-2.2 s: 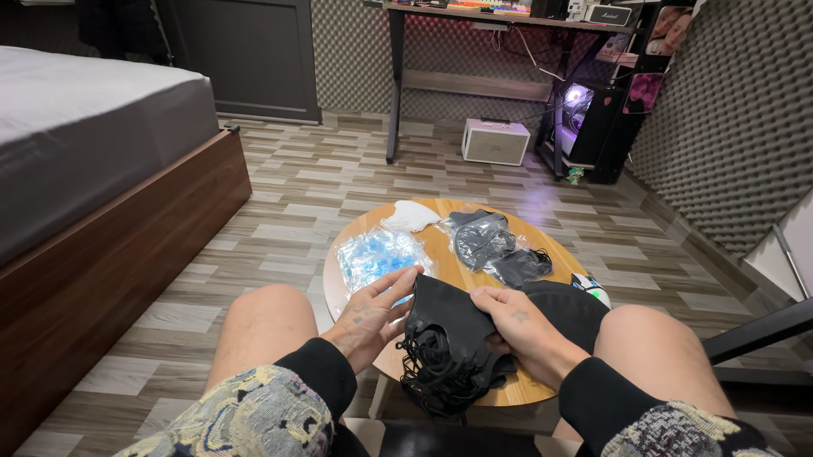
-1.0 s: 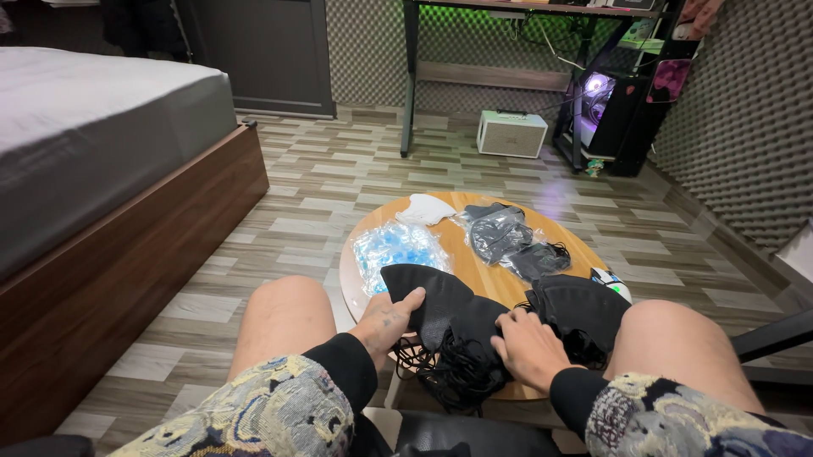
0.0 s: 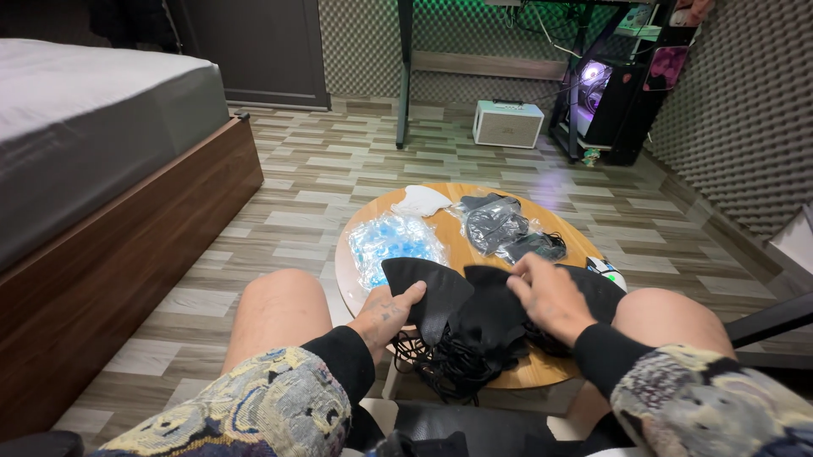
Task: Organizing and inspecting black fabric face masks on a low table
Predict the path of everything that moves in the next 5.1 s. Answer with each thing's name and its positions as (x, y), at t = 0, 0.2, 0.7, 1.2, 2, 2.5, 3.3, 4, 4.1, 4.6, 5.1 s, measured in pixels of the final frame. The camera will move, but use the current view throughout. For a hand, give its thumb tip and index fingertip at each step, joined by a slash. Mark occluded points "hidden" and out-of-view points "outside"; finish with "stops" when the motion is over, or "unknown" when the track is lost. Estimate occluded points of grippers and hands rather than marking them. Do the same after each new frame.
stack of black face masks: (429, 292) (431, 286) (421, 267) (449, 302) (464, 311) (462, 310) (429, 280) stops
black face mask: (495, 300) (530, 265) (462, 303) (459, 299) hidden hidden hidden hidden hidden hidden hidden
black face mask: hidden hidden hidden hidden hidden hidden (473, 315) (477, 318) (478, 319) (485, 322) (529, 263)
left hand: (417, 281)/(409, 296) (412, 278)/(400, 292) (452, 275)/(447, 291) (458, 284)/(452, 299) (425, 250)/(431, 256) (430, 247)/(439, 256) (420, 271)/(412, 290) (423, 274)/(418, 287) (425, 275)/(409, 288) (421, 274)/(415, 291) (424, 269)/(417, 287)
right hand: (511, 282)/(513, 276) (559, 249)/(558, 245) (472, 278)/(472, 272) (466, 271)/(473, 269) (486, 279)/(474, 291) (480, 281)/(466, 292) (474, 315)/(480, 312) (490, 343)/(502, 325) (489, 344)/(502, 324) (502, 317)/(509, 306) (556, 253)/(552, 247)

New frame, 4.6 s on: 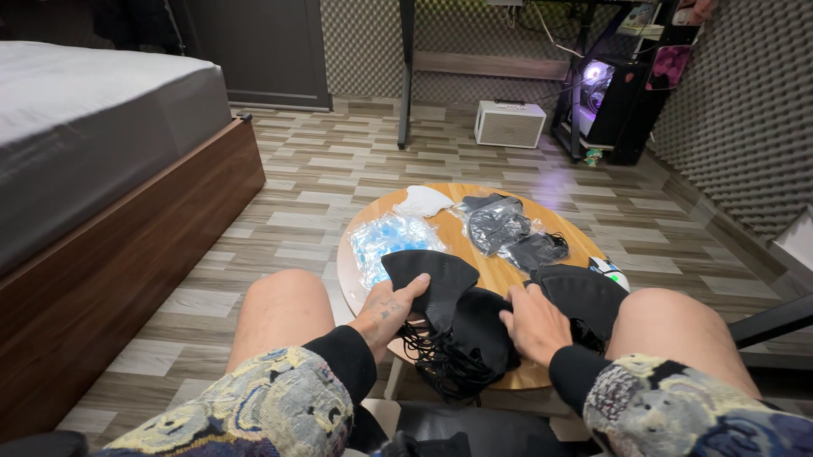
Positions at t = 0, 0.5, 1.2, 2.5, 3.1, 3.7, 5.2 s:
stack of black face masks: (436, 282) (434, 277) (429, 262) (463, 304) (466, 309) (453, 302) (438, 283)
black face mask: (485, 321) (530, 262) (467, 293) hidden hidden hidden hidden
left hand: (421, 273)/(416, 290) (425, 268)/(417, 287) (439, 271)/(430, 289) (454, 263)/(458, 288) (433, 255)/(441, 256) (441, 283)/(436, 297) (426, 275)/(422, 291)
right hand: (502, 316)/(509, 305) (556, 253)/(552, 246) (480, 270)/(486, 262) (469, 267)/(466, 277) (477, 277)/(463, 287) (487, 260)/(479, 283) (494, 297)/(496, 293)

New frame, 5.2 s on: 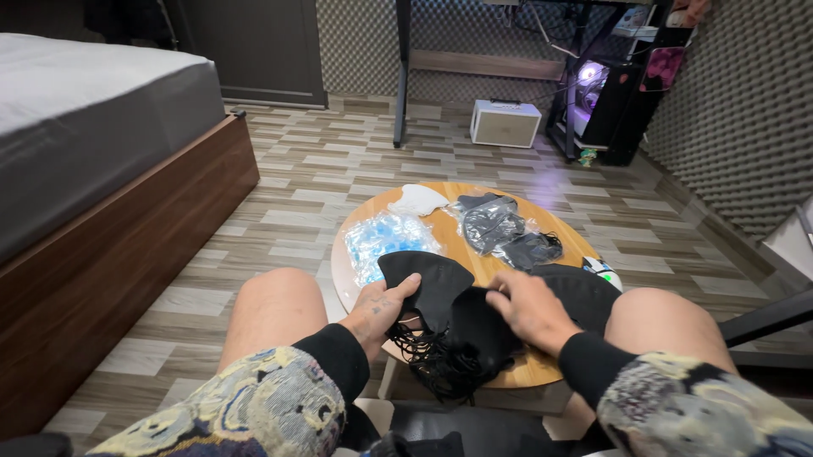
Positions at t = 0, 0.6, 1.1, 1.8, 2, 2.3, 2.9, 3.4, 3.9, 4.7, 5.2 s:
stack of black face masks: (432, 282) (424, 263) (443, 295) (460, 306) (460, 309) (459, 310) (431, 289) (432, 287) (431, 279) (424, 264) (442, 294)
black face mask: (483, 320) (465, 307) (456, 296) hidden hidden hidden hidden hidden hidden hidden hidden
black face mask: hidden hidden hidden hidden hidden hidden (482, 323) (474, 318) (474, 320) (466, 306) (454, 292)
left hand: (419, 273)/(416, 289) (436, 266)/(432, 287) (451, 285)/(446, 298) (430, 249)/(429, 256) (426, 255)/(430, 252) (428, 254)/(431, 256) (418, 275)/(410, 289) (418, 277)/(414, 294) (420, 271)/(415, 285) (435, 266)/(432, 287) (448, 264)/(447, 290)
right hand: (488, 296)/(489, 292) (471, 275)/(469, 267) (456, 266)/(467, 260) (477, 267)/(468, 277) (477, 275)/(465, 283) (474, 275)/(463, 282) (485, 273)/(479, 299) (470, 346)/(479, 342) (487, 351)/(502, 319) (474, 283)/(472, 278) (459, 268)/(471, 267)

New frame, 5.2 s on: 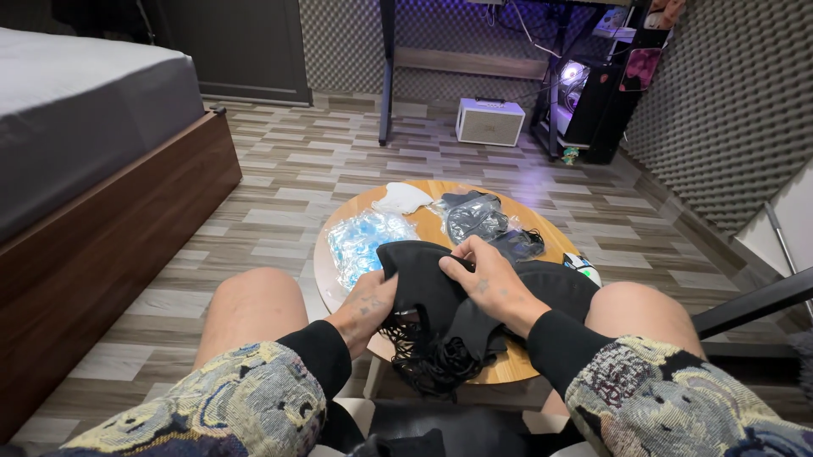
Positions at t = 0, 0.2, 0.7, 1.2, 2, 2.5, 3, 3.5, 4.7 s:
stack of black face masks: (423, 289) (432, 296) (439, 301) (438, 301) (412, 292) (408, 293) (411, 294) (412, 295) (441, 301)
black face mask: hidden hidden hidden hidden (466, 312) (457, 315) (459, 315) (464, 326) (452, 300)
left hand: (427, 259)/(427, 285) (417, 239)/(417, 273) (401, 238)/(403, 240) (402, 238)/(414, 243) (395, 277)/(392, 288) (399, 282)/(399, 290) (399, 282)/(400, 292) (407, 280)/(399, 289) (436, 261)/(437, 287)
right hand: (440, 264)/(452, 263) (443, 266)/(455, 259) (456, 262)/(448, 266) (452, 267)/(441, 273) (449, 345)/(464, 355) (463, 345)/(470, 332) (465, 345)/(476, 308) (467, 323)/(469, 301) (448, 273)/(458, 255)

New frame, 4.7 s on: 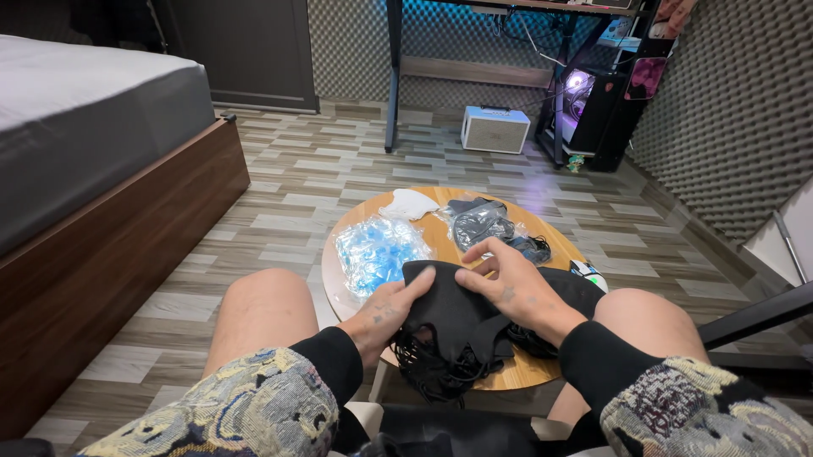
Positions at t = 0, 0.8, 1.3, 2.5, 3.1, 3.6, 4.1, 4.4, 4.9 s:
stack of black face masks: (448, 307) (452, 310) (449, 306) (422, 293) (422, 293) (423, 292) (413, 278) (424, 274) (441, 301)
black face mask: hidden hidden hidden (463, 324) (467, 326) (471, 324) (511, 270) (474, 328) (454, 298)
left hand: (444, 269)/(445, 294) (419, 260)/(426, 263) (444, 287)/(438, 301) (412, 283)/(412, 294) (410, 286)/(399, 302) (415, 284)/(408, 301) (406, 275)/(398, 294) (413, 271)/(402, 288) (453, 297)/(449, 308)
right hand: (456, 280)/(466, 263) (479, 277)/(466, 292) (473, 259)/(459, 270) (472, 346)/(479, 318) (478, 330)/(480, 326) (477, 333)/(491, 310) (540, 255)/(535, 247) (484, 300)/(482, 302) (463, 277)/(472, 271)

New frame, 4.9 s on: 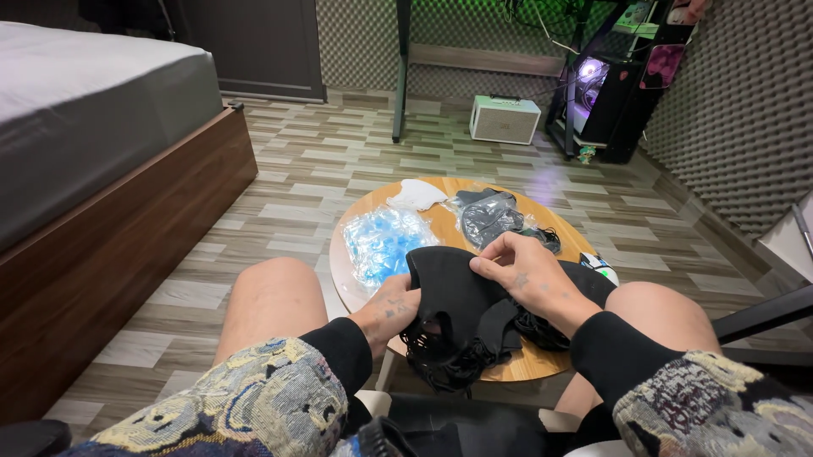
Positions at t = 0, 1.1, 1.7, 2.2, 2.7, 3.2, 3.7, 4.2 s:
stack of black face masks: (447, 292) (456, 300) (456, 297) (419, 270) (426, 283) (428, 286) (425, 281) (439, 289)
black face mask: hidden hidden hidden (474, 311) (472, 317) (477, 324) (523, 304) (463, 307)
left hand: (459, 288)/(454, 300) (419, 243)/(429, 251) (455, 279)/(449, 292) (409, 266)/(406, 280) (420, 272)/(408, 283) (422, 274)/(409, 284) (423, 270)/(413, 282) (455, 285)/(446, 302)
right hand: (470, 268)/(479, 263) (481, 264)/(469, 287) (485, 258)/(475, 281) (464, 354)/(465, 350) (485, 332)/(490, 305) (487, 340)/(499, 304) (534, 289)/(535, 287) (467, 283)/(479, 275)

